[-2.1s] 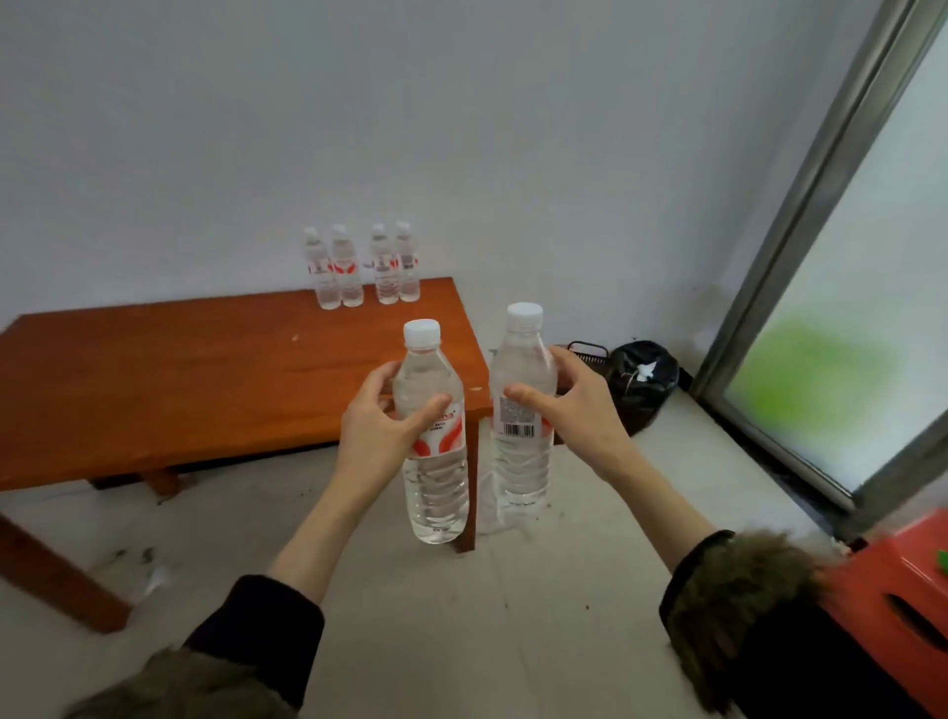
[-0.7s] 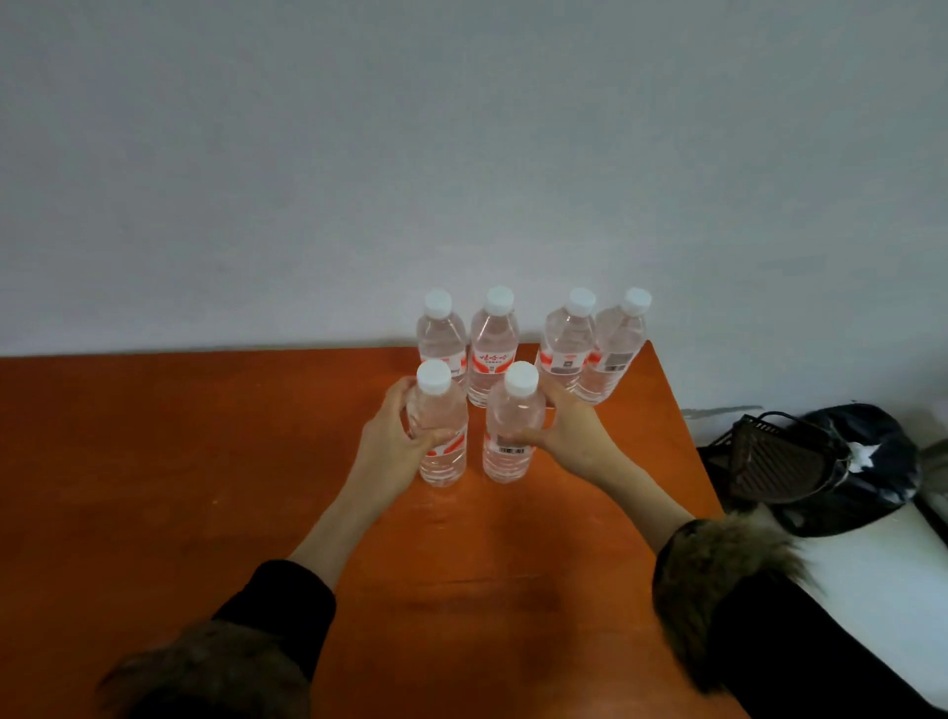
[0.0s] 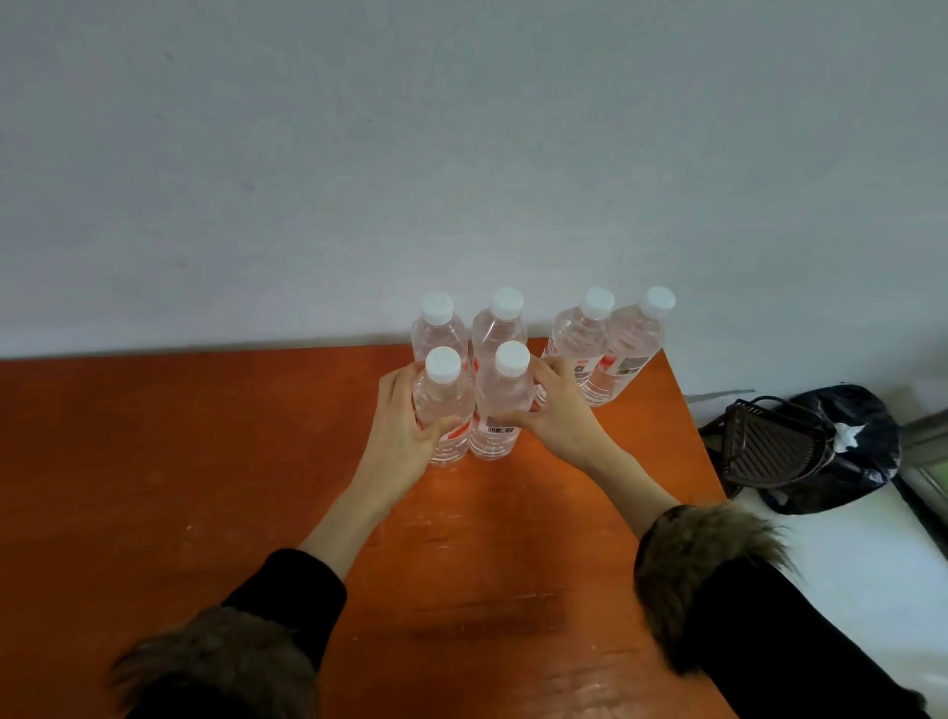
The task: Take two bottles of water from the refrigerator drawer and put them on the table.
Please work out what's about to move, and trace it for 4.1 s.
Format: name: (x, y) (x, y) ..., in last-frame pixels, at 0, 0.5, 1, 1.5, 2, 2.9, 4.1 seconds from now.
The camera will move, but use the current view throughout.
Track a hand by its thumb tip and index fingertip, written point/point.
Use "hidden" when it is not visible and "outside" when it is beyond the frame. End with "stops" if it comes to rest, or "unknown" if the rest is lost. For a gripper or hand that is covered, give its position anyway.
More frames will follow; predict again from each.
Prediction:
clear water bottle with red-white label: (444, 409) (447, 418) (492, 528) hidden hidden hidden hidden
clear water bottle with red-white label: (502, 403) (505, 408) (558, 512) hidden hidden hidden hidden
left hand: (464, 413)/(426, 356) (469, 419)/(421, 359) (805, 565)/(806, 445) unknown
right hand: (487, 417)/(510, 350) (490, 417)/(527, 364) (836, 603)/(924, 492) unknown

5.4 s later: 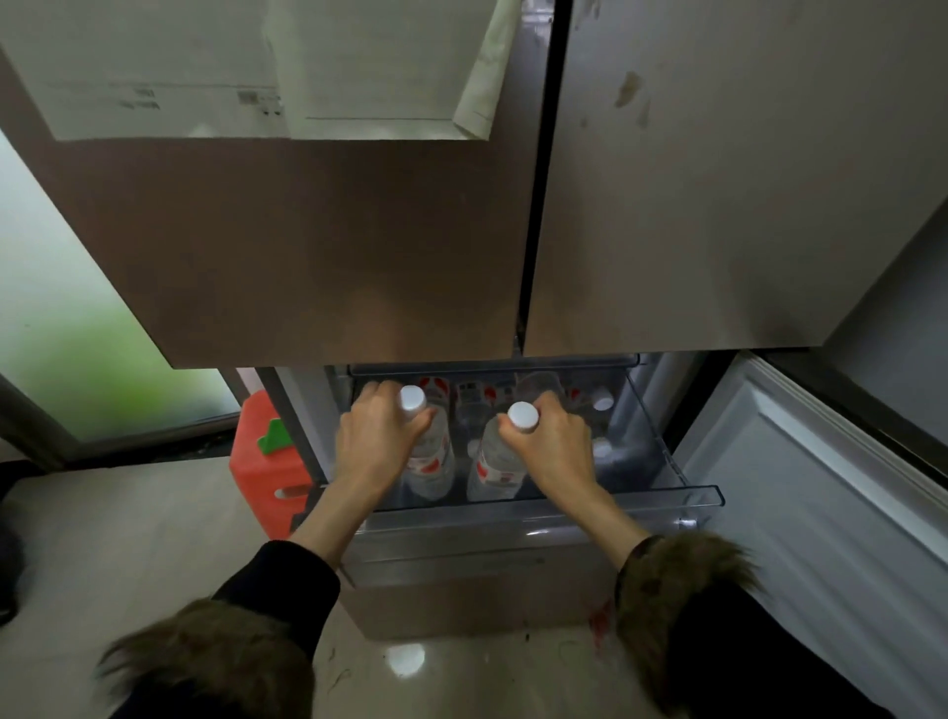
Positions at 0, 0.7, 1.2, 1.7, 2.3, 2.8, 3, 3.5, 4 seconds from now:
clear water bottle with red-white label: (427, 443) (428, 443) (421, 444) (374, 429) hidden hidden hidden hidden hidden
clear water bottle with red-white label: (501, 454) (488, 448) (481, 453) (475, 430) outside hidden hidden hidden hidden
left hand: (432, 402)/(400, 397) (442, 449)/(420, 394) (445, 458)/(419, 401) (416, 442)/(365, 344) outside unknown
right hand: (500, 411)/(531, 410) (481, 466)/(490, 404) (463, 475)/(488, 425) (446, 443)/(483, 354) outside unknown

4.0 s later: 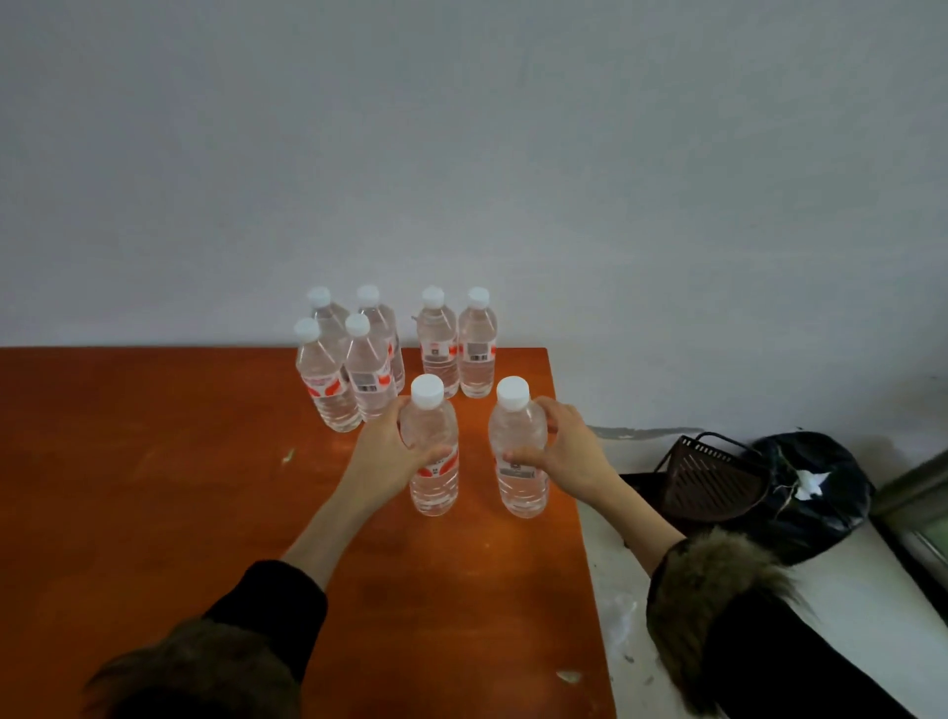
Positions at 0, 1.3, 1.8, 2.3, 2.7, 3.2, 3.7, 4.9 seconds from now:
clear water bottle with red-white label: (431, 446) (428, 351) (422, 355) hidden hidden hidden hidden hidden
clear water bottle with red-white label: (518, 448) (468, 356) (461, 338) hidden hidden hidden hidden hidden
left hand: (457, 447)/(426, 392) (447, 362)/(419, 328) (526, 377)/(521, 325) outside unknown
right hand: (498, 450)/(524, 399) (459, 375)/(484, 344) (548, 397)/(595, 339) unknown

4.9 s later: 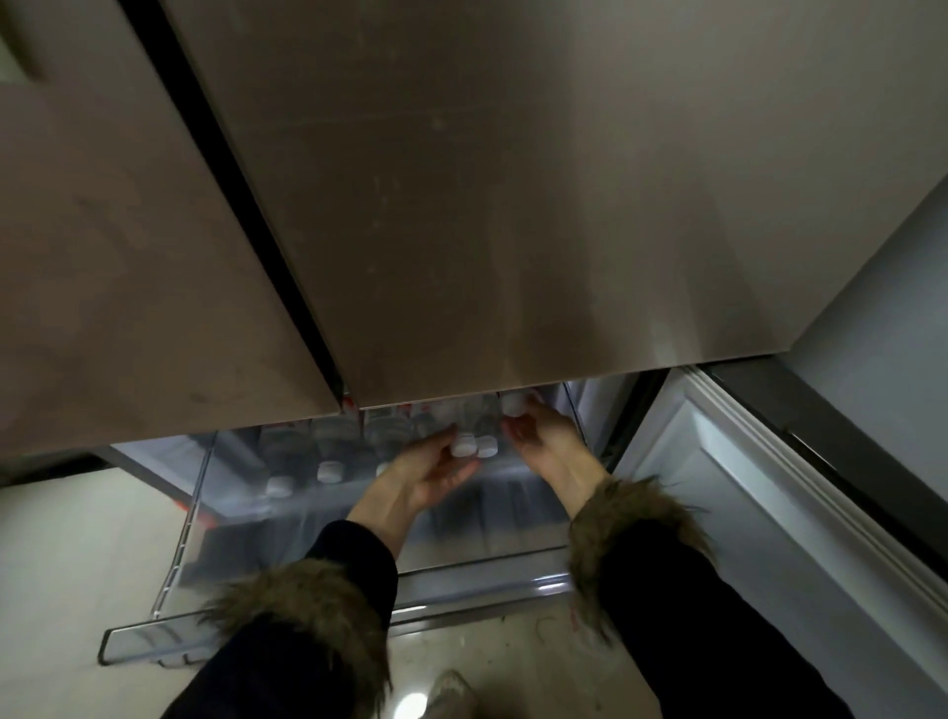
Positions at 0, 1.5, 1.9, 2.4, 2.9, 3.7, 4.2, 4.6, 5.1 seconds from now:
clear water bottle with red-white label: (468, 421) (326, 522) (323, 508) (328, 498) (325, 498) outside hidden hidden hidden
clear water bottle with red-white label: (515, 403) (425, 519) (397, 509) (407, 502) (398, 500) outside hidden hidden hidden
left hand: (456, 430)/(466, 434) (320, 471)/(295, 474) (327, 464)/(300, 456) (349, 508)/(311, 444) (343, 520)/(307, 456) outside unknown
right hand: (516, 405)/(512, 389) (428, 470)/(466, 461) (375, 462)/(418, 439) (394, 523)/(402, 445) (379, 524)/(410, 448) outside/(146, 565) unknown

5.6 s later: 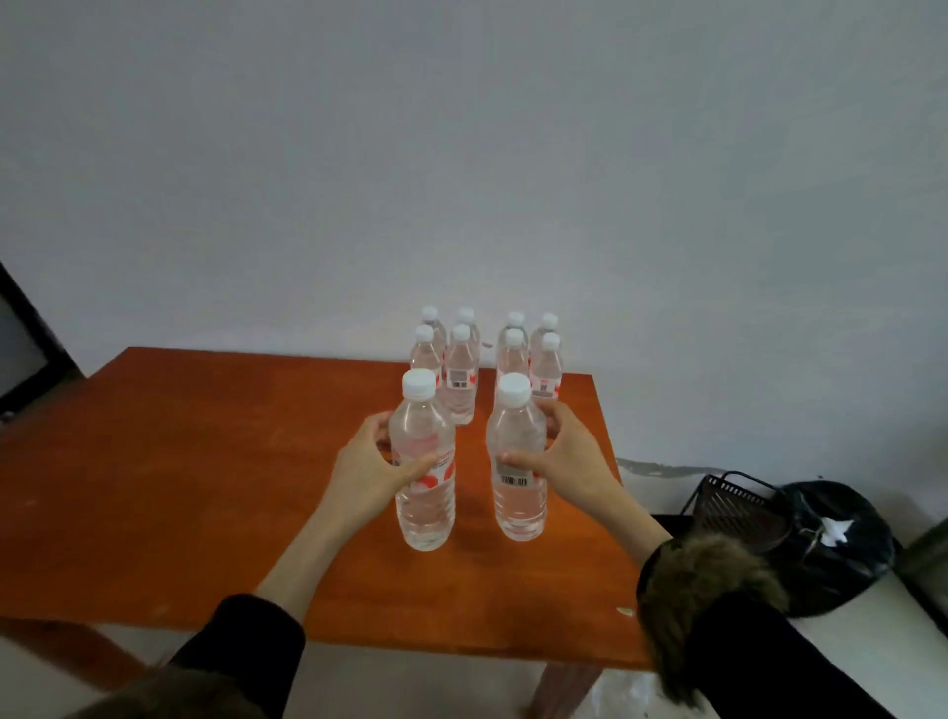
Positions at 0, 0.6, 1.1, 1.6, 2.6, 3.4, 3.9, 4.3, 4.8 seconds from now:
clear water bottle with red-white label: (424, 463) (423, 411) (425, 408) (448, 399) stops
clear water bottle with red-white label: (517, 458) (462, 400) (455, 389) (453, 386) hidden hidden hidden hidden hidden
left hand: (444, 451)/(404, 407) (430, 392)/(415, 365) (427, 392)/(416, 363) (420, 384)/(409, 360) outside unknown
right hand: (498, 453)/(526, 399) (442, 397)/(470, 378) (442, 396)/(466, 368) (448, 392)/(473, 371) unknown

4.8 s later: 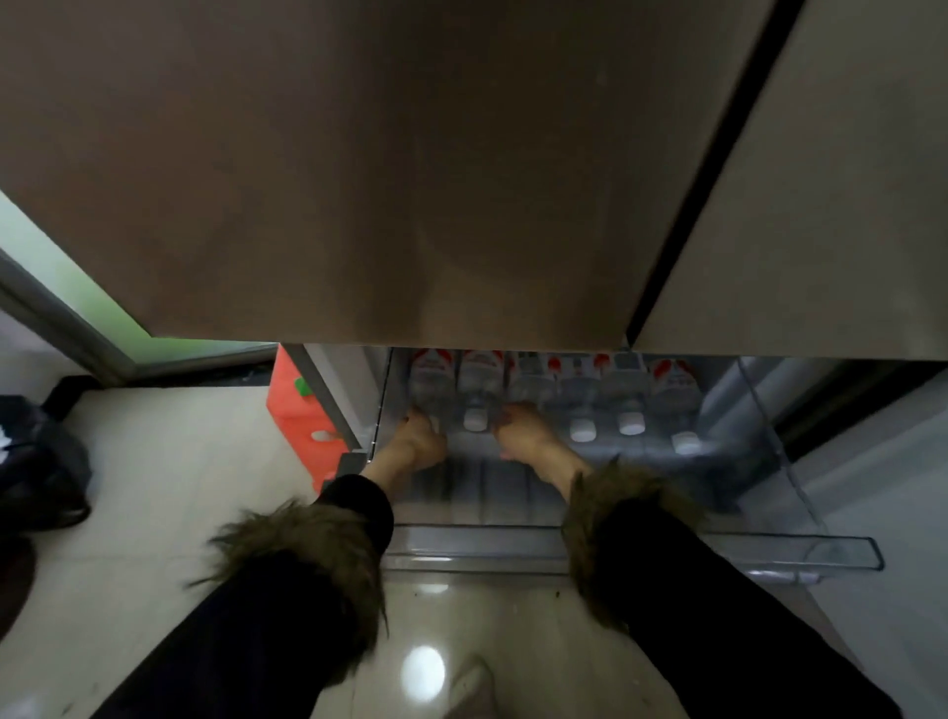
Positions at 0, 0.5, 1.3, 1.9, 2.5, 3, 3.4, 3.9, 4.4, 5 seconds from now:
clear water bottle with red-white label: (431, 381) (438, 394) (421, 413) (420, 453) (422, 451) (409, 455) (155, 625) hidden hidden hidden
clear water bottle with red-white label: (478, 385) (483, 395) (505, 416) (505, 456) (496, 450) (493, 441) (390, 512) hidden hidden hidden
left hand: (443, 435)/(417, 411) (446, 420)/(449, 427) (413, 413)/(381, 403) (433, 391)/(400, 381) (443, 475)/(410, 397) (443, 479)/(397, 398) (183, 672)/outside unknown
right hand: (498, 427)/(484, 432) (475, 413)/(473, 408) (516, 413)/(532, 428) (491, 405)/(528, 399) (479, 480)/(492, 406) (466, 479)/(489, 395) (291, 621)/(351, 398) unknown

